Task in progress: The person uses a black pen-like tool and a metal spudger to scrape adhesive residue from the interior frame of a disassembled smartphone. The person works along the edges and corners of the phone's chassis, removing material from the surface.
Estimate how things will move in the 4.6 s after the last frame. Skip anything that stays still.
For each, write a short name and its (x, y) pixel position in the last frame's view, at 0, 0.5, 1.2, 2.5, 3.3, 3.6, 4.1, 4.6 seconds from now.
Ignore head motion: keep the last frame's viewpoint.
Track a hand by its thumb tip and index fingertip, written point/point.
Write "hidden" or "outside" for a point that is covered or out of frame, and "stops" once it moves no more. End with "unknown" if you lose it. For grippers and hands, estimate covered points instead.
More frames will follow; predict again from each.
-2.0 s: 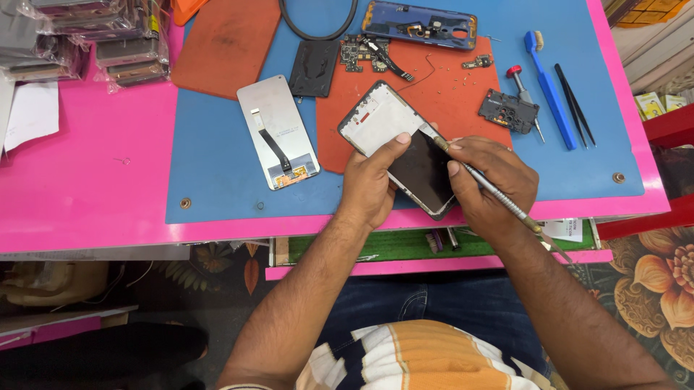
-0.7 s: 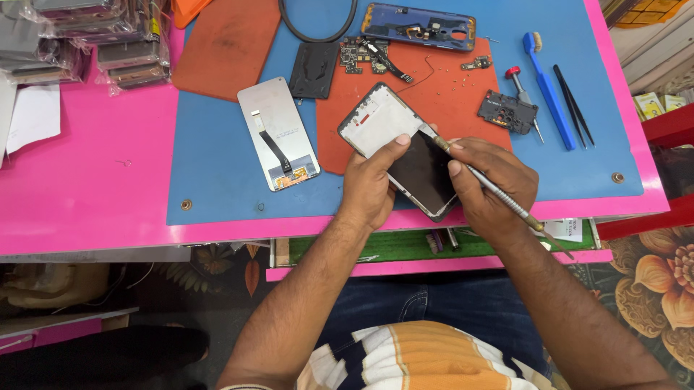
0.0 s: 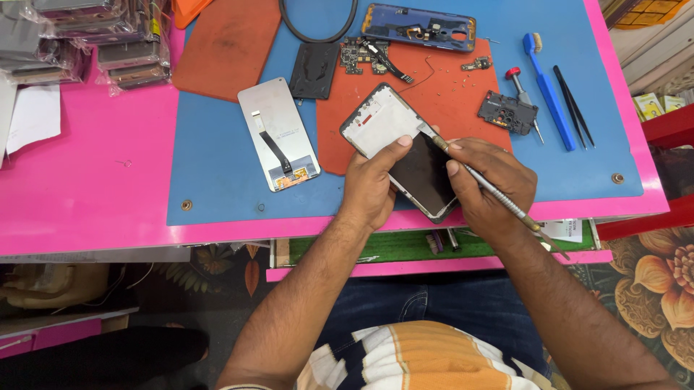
silver and black smartphone chassis: (402, 152) (403, 152) (405, 152) (411, 149) (424, 160) (422, 159) (423, 159) (425, 153)
double-ended metal spudger: (489, 186) (485, 185) (484, 177) (497, 117) (512, 168) (502, 182) (499, 181) (500, 171)
left hand: (404, 139)/(413, 126) (406, 141)/(414, 128) (408, 142)/(415, 130) (411, 142)/(414, 128) (393, 131)/(395, 104) stops
right hand: (451, 159)/(453, 147) (449, 159)/(452, 146) (447, 155)/(450, 140) (465, 89)/(473, 83) (475, 144)/(477, 118) (460, 158)/(464, 145) (458, 156)/(463, 147) (458, 150)/(464, 141)

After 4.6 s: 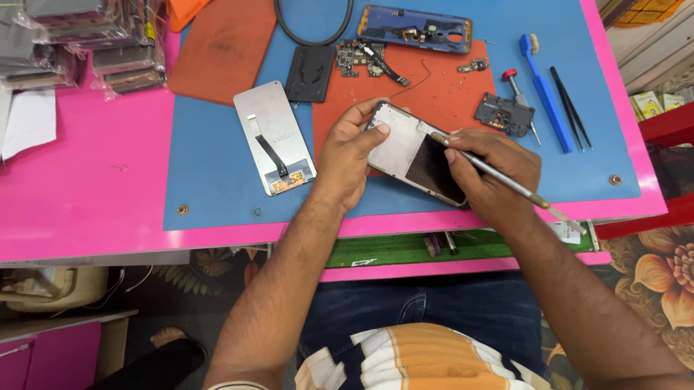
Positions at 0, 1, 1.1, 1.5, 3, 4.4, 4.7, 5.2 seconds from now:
silver and black smartphone chassis: (418, 154) (417, 133) (416, 133) (416, 133) (420, 132) (420, 136) stops
double-ended metal spudger: (490, 170) (489, 134) (488, 134) (488, 129) (502, 125) (488, 124) (490, 127) (485, 125)
left hand: (386, 128)/(387, 102) (379, 101)/(385, 85) (379, 101)/(385, 85) (380, 100)/(387, 84) (382, 100)/(388, 83) (388, 102)/(394, 86) stops
right hand: (449, 150)/(454, 141) (445, 126)/(446, 114) (445, 127)/(446, 114) (442, 124)/(442, 111) (460, 109)/(458, 98) (444, 116)/(447, 104) stops

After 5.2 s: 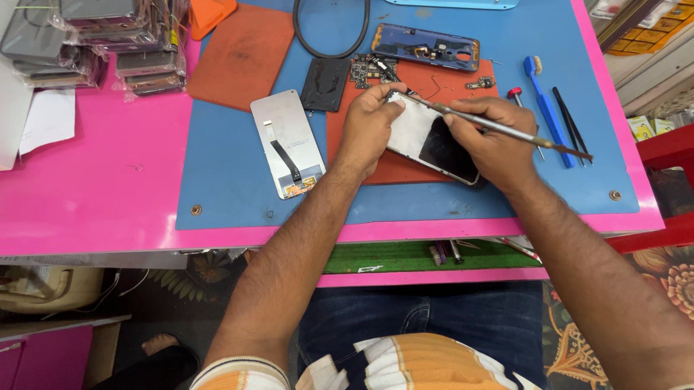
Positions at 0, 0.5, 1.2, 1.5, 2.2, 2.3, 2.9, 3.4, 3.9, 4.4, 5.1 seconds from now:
double-ended metal spudger: (492, 125) (488, 121) (486, 118) (483, 119) (517, 133) (514, 131) (510, 129) (484, 124) (514, 140) (506, 133) (482, 142)
right hand: (451, 116)/(455, 105) (444, 113)/(448, 101) (441, 110)/(444, 101) (437, 109)/(441, 99) (469, 124)/(474, 116) (464, 122)/(470, 113) (462, 118)/(466, 112) (442, 118)/(443, 107) (468, 133)/(472, 121) (458, 124)/(461, 114) (445, 128)/(443, 119)

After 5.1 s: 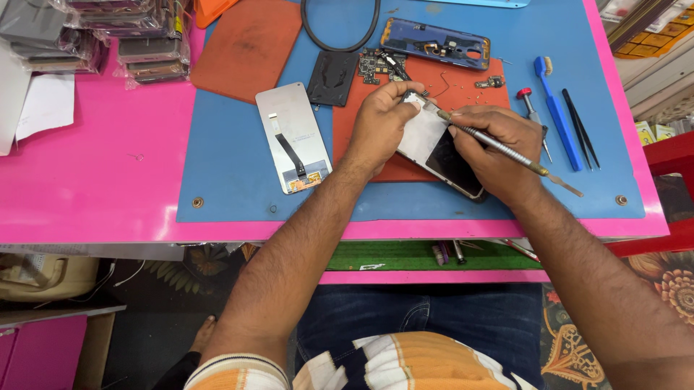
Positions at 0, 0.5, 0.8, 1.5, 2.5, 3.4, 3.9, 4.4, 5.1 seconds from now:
double-ended metal spudger: (493, 143) (499, 135) (496, 137) (502, 138) (519, 164) (513, 159) (510, 159) (507, 151) (491, 101)
right hand: (456, 127)/(455, 118) (455, 126)/(457, 114) (452, 123)/(456, 113) (462, 118)/(461, 110) (481, 138)/(485, 134) (477, 139)/(477, 129) (474, 138)/(474, 127) (470, 136)/(469, 123) (443, 104)/(457, 85)

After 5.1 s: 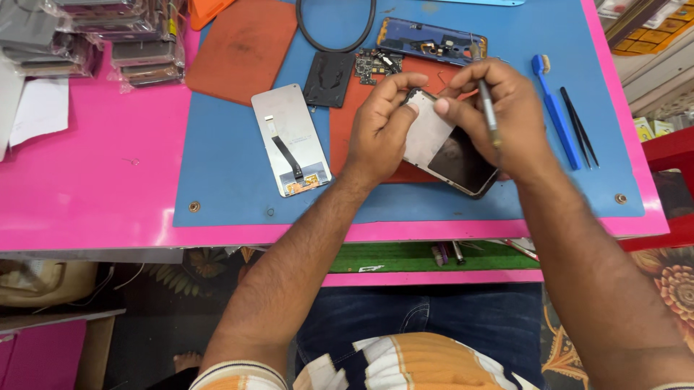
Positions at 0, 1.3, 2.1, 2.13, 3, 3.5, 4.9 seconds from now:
silver and black smartphone chassis: (447, 144) (445, 133) (432, 136) (432, 138) (434, 139) (433, 140) (436, 145)
double-ended metal spudger: (487, 103) (529, 129) (550, 117) (549, 118) (548, 123) (541, 128) (554, 131)
left hand: (409, 110)/(422, 81) (397, 83)/(420, 76) (398, 45)/(467, 56) (398, 48)/(466, 57) (401, 61)/(462, 60) (401, 61)/(462, 60) (404, 66)/(466, 68)
right hand: (439, 107)/(452, 88) (483, 131)/(496, 110) (516, 91)/(520, 70) (513, 90)/(519, 70) (491, 100)/(501, 92) (490, 103)/(498, 95) (499, 105)/(510, 101)

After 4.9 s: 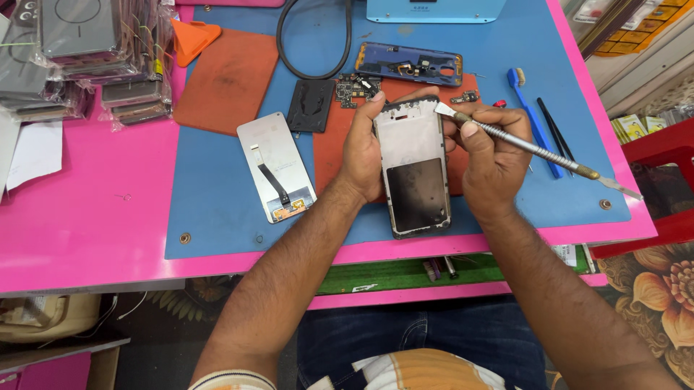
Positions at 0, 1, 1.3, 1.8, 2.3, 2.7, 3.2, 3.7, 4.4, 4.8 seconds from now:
double-ended metal spudger: (526, 146) (515, 138) (525, 137) (521, 139) (515, 138) (529, 132) (510, 154) (505, 150) (501, 153) (503, 159)
right hand: (471, 124)/(481, 119) (463, 123)/(471, 116) (472, 121)/(479, 114) (468, 122)/(474, 116) (461, 124)/(469, 117) (476, 121)/(482, 114) (459, 127)/(471, 124) (455, 123)/(463, 121) stops

